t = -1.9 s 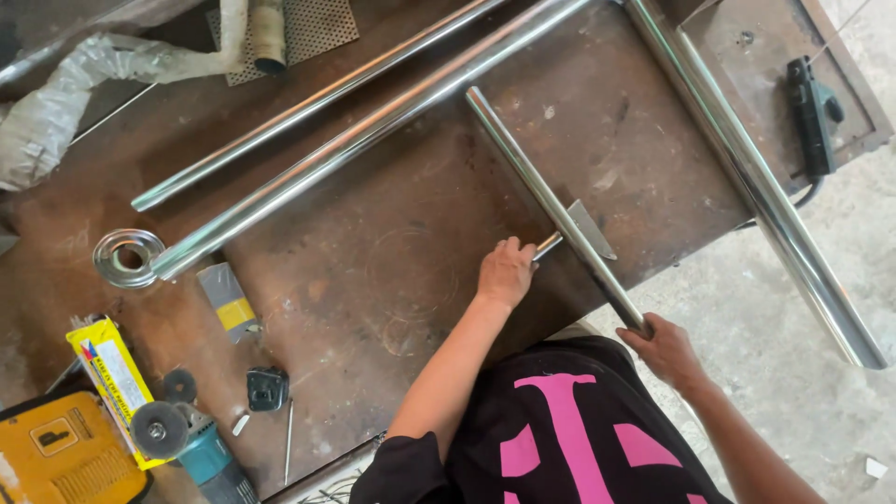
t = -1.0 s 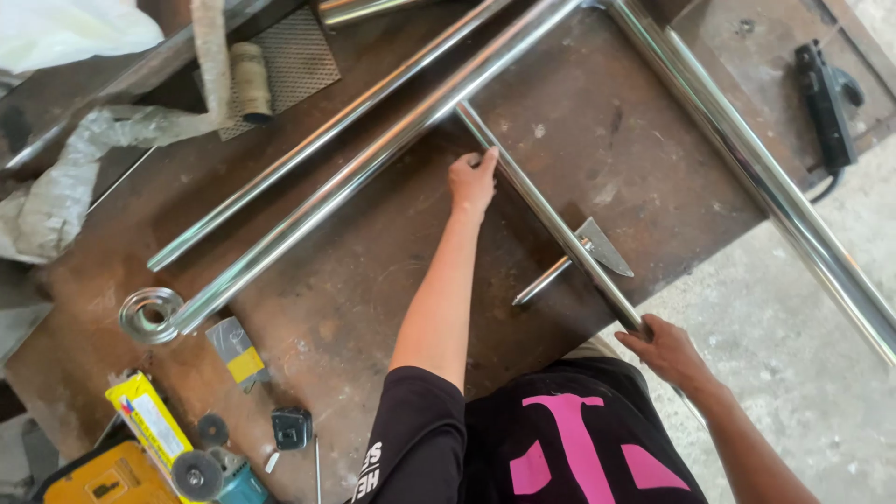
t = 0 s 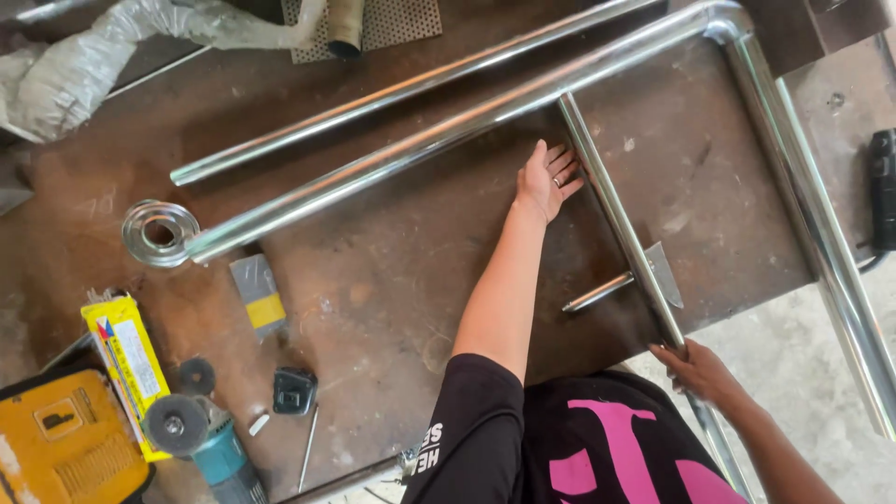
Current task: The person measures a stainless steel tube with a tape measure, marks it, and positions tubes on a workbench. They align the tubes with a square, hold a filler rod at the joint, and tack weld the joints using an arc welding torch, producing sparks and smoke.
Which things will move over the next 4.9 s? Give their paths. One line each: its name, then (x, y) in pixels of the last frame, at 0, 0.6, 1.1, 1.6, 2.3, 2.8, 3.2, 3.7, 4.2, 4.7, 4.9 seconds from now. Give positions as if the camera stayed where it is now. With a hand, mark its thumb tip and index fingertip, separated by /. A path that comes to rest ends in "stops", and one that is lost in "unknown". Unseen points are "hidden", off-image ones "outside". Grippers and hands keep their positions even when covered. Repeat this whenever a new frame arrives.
steel chipping hammer: (616, 283) (616, 283) (608, 286) (602, 292) (593, 294) stops
thin straight stainless steel tube: (652, 291) (651, 295) (661, 307) (653, 313) (658, 299) (659, 288) (668, 290) (664, 293) (641, 299) (623, 287) (624, 285)
left hand: (539, 143)/(565, 147) (585, 237)/(576, 243) (571, 305)/(568, 301) (585, 332)/(564, 318) (608, 222)/(617, 197) (593, 207)/(629, 189) (603, 202)/(645, 180) (603, 205)/(641, 183) (556, 145)/(536, 136) (568, 148)/(537, 148) (560, 146)/(537, 159)
right hand: (655, 351)/(669, 369) (651, 358)/(668, 375) (655, 346)/(673, 359) (642, 343)/(661, 357) (648, 348)/(669, 360) (674, 358)/(701, 340) (686, 312)/(711, 306) (669, 265)/(696, 248) (611, 260)/(625, 247) (583, 257)/(597, 245) (593, 262)/(602, 244)

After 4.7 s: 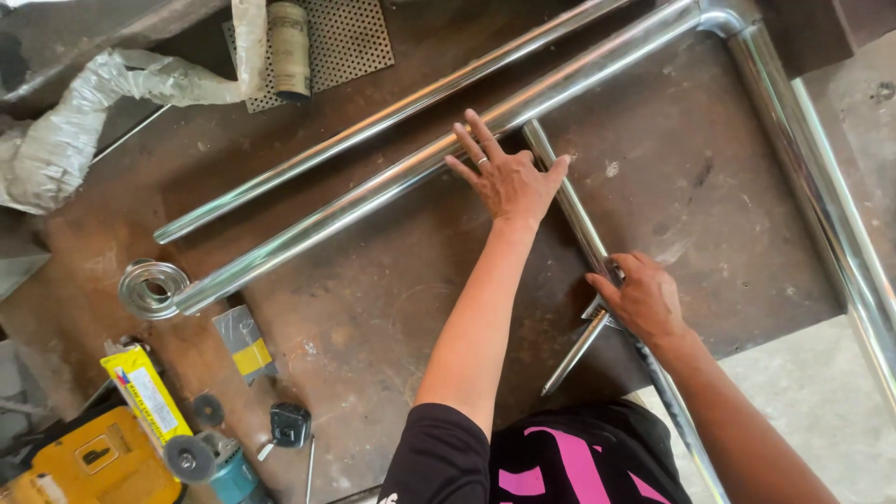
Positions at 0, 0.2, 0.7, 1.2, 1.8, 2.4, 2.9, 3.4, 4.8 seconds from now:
thin straight stainless steel tube: (633, 322) (633, 321) (630, 315) (618, 324) (620, 335) (639, 349) (641, 348) (652, 349) (606, 311)
left hand: (566, 161)/(532, 160) (557, 158)/(532, 173) (547, 151)/(518, 170) (545, 155)/(519, 172) (547, 156)/(516, 174) (549, 155)/(517, 171) (580, 158)/(554, 159) (499, 172)/(489, 154) (533, 166)/(507, 174)
right hand: (591, 280)/(609, 264) (599, 291)/(612, 268) (614, 320)/(628, 292) (599, 330)/(619, 297) (561, 347)/(583, 359) (642, 376)/(670, 360) (652, 349)/(663, 332) (637, 285)/(656, 270) (571, 236)/(582, 220)

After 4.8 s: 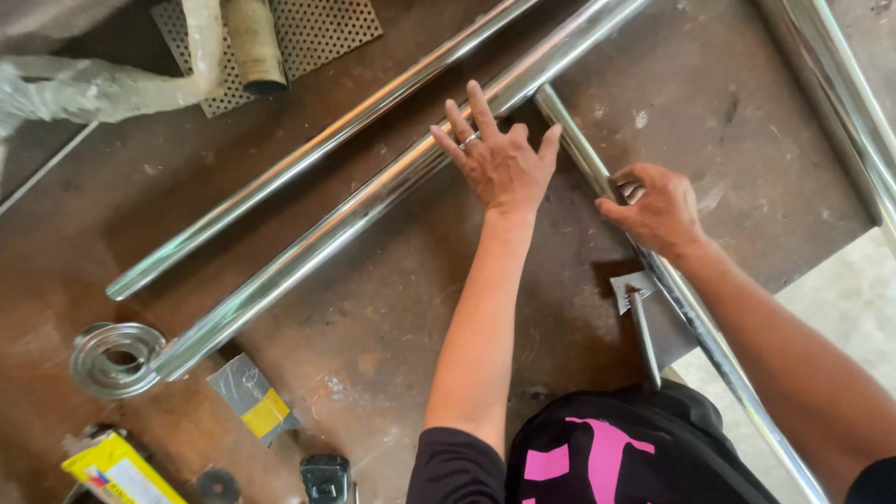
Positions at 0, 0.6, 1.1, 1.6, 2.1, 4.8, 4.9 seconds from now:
thin straight stainless steel tube: (672, 287) (647, 285) (661, 302) (647, 295) (635, 284) (653, 175) (646, 221)
left hand: (561, 124)/(523, 139) (554, 121)/(516, 125) (552, 116)/(522, 140) (545, 119)/(516, 142) (538, 109)/(512, 135) outside outside
right hand: (607, 204)/(617, 183) (569, 207)/(586, 186) (704, 353)/(702, 346) (676, 370)/(673, 355) (669, 348)/(679, 332) (671, 209)/(637, 195) (666, 256)/(634, 237)

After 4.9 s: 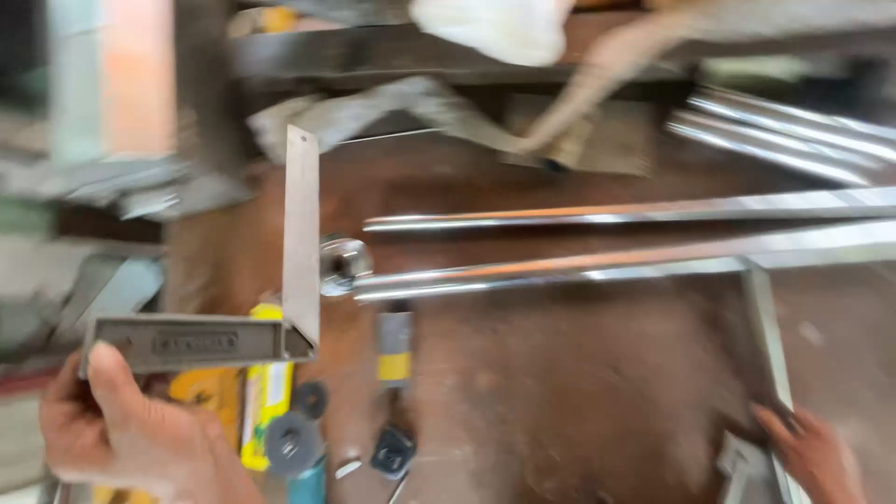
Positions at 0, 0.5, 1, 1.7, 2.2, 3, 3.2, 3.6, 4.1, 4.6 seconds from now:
thin straight stainless steel tube: (781, 399) (762, 411) (734, 407) (791, 449) (770, 434) (784, 441) (803, 480) (776, 475) (775, 485) (781, 499)
metal try square: (295, 337) hidden outside (657, 477) (721, 452) stops
left hand: (97, 361)/(101, 357) outside outside (512, 410)/(507, 402) (669, 359)/(658, 357) (775, 315)/(735, 301) (773, 311)/(738, 302) (775, 310)/(742, 319) (768, 307)/(743, 319) (760, 305)/(735, 316)
right hand: (791, 444)/(761, 407) (734, 408)/(765, 399) (718, 412)/(747, 396) (764, 420)/(786, 414) (743, 407)/(773, 398) (747, 411)/(777, 398) (800, 484)/(824, 472) outside outside outside

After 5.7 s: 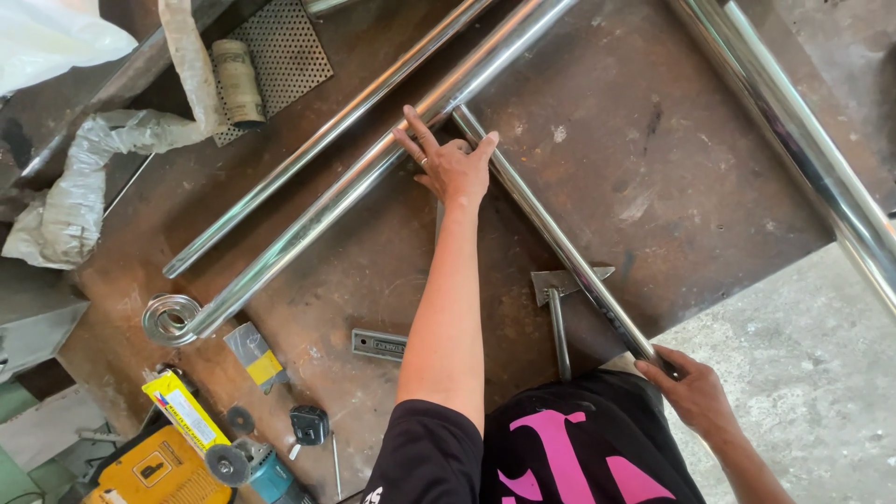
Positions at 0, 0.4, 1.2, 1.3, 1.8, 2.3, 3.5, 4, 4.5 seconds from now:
thin straight stainless steel tube: (596, 291) (596, 295) (602, 309) (603, 308) (621, 324) (624, 303) (630, 314) stops
left hand: (495, 134)/(482, 160) (497, 136)/(486, 162) (494, 132)/(475, 155) (493, 131)/(474, 153) (495, 135)/(459, 137) (502, 122)/(481, 141) (512, 128)/(490, 146) (512, 128)/(490, 148) (512, 127)/(457, 118)
right hand: (639, 371)/(649, 353) (675, 318)/(689, 312) outside outside outside outside outside outside outside

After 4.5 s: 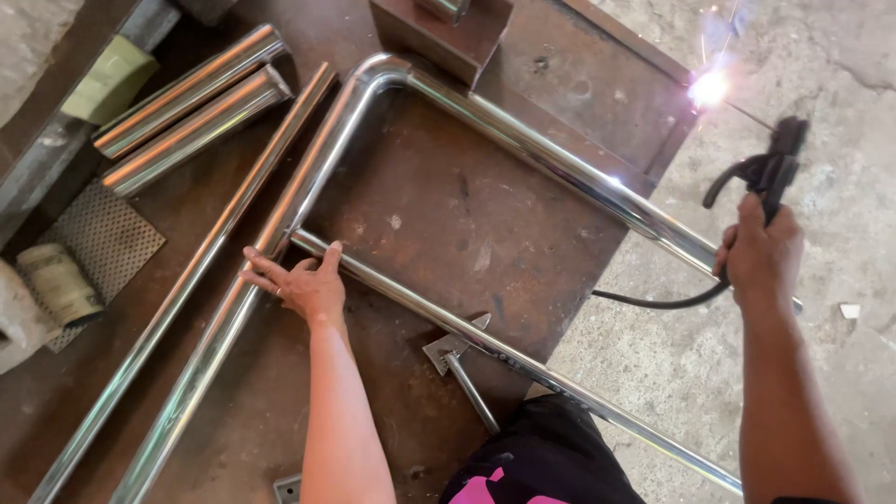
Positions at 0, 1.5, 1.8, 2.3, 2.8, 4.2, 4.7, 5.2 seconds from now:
thin straight stainless steel tube: (511, 357) (457, 362) (458, 362) (458, 365) (455, 364) (458, 367) (457, 365) (452, 363)
black welding electrode holder with rod: (773, 175) (448, 314) (446, 314) (446, 309) (447, 310) (442, 318) (444, 315) (456, 281)
left hand: (335, 245)/(284, 256) (335, 263)/(335, 289) stops
right hand: (754, 202)/(738, 216) (455, 343)/(465, 332) (453, 344)/(463, 333) (452, 339)/(464, 331) (454, 340)/(467, 331) (449, 346)/(458, 334) (452, 342)/(461, 331) (465, 323)/(471, 327)

